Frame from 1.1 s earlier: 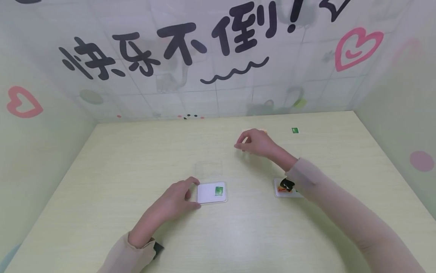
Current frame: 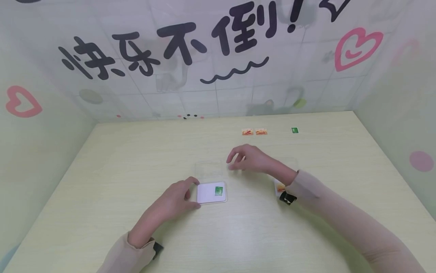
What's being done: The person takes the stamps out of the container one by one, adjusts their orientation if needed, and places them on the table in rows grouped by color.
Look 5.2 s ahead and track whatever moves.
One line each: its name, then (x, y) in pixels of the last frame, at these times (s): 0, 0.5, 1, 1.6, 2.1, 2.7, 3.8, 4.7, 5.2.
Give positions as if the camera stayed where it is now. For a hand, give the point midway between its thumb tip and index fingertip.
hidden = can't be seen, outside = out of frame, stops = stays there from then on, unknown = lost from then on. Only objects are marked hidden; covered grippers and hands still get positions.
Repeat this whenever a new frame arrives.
right hand: (223, 166) (216, 175) (213, 184) (211, 189) stops

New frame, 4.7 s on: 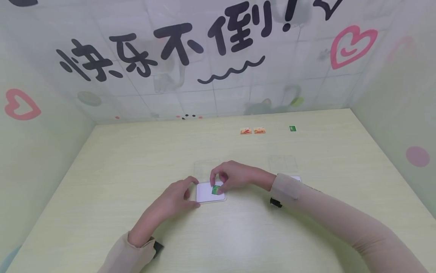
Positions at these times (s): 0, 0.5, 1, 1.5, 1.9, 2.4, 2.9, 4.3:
small green stamp: (215, 190) (216, 190) (216, 188) (217, 185) (216, 183) (215, 180) (215, 177) (223, 175)
right hand: (210, 190) (211, 190) (211, 188) (210, 188) (210, 186) (209, 183) (208, 180) (213, 173)

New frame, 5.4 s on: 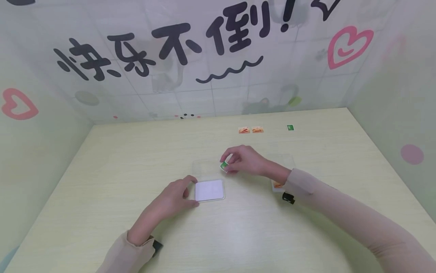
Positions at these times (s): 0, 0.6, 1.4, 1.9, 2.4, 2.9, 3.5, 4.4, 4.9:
small green stamp: (224, 165) (228, 161) (235, 155) (240, 149) (246, 146) (250, 144) (254, 142) (263, 138) (267, 135)
right hand: (217, 167) (221, 163) (228, 156) (233, 150) (239, 143) (245, 141) (248, 139) (257, 134) (261, 131)

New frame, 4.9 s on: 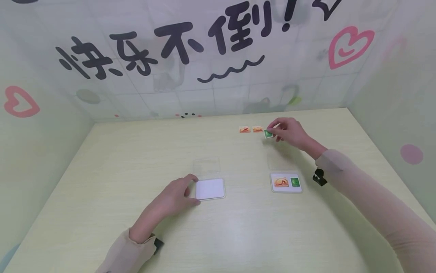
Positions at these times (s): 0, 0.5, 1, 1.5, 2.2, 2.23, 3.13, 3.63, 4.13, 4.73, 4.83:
small green stamp: (268, 133) (276, 131) (278, 129) (281, 128) stops
right hand: (262, 130) (268, 128) (271, 126) (274, 125) (277, 125) stops

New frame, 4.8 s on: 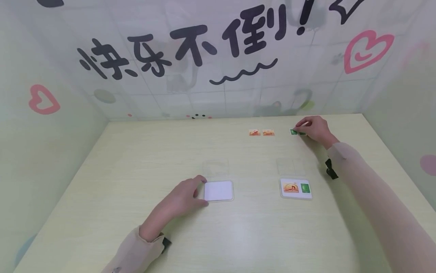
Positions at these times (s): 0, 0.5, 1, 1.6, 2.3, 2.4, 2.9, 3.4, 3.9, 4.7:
left hand: (201, 193) (201, 191) (209, 187) (223, 184) (242, 186) (245, 187) (255, 186) (264, 185) (267, 187) (274, 186)
right hand: (289, 128) (291, 128) (290, 129) (293, 133) (293, 144) (293, 146) (294, 152) (295, 159) (293, 168) (291, 180)

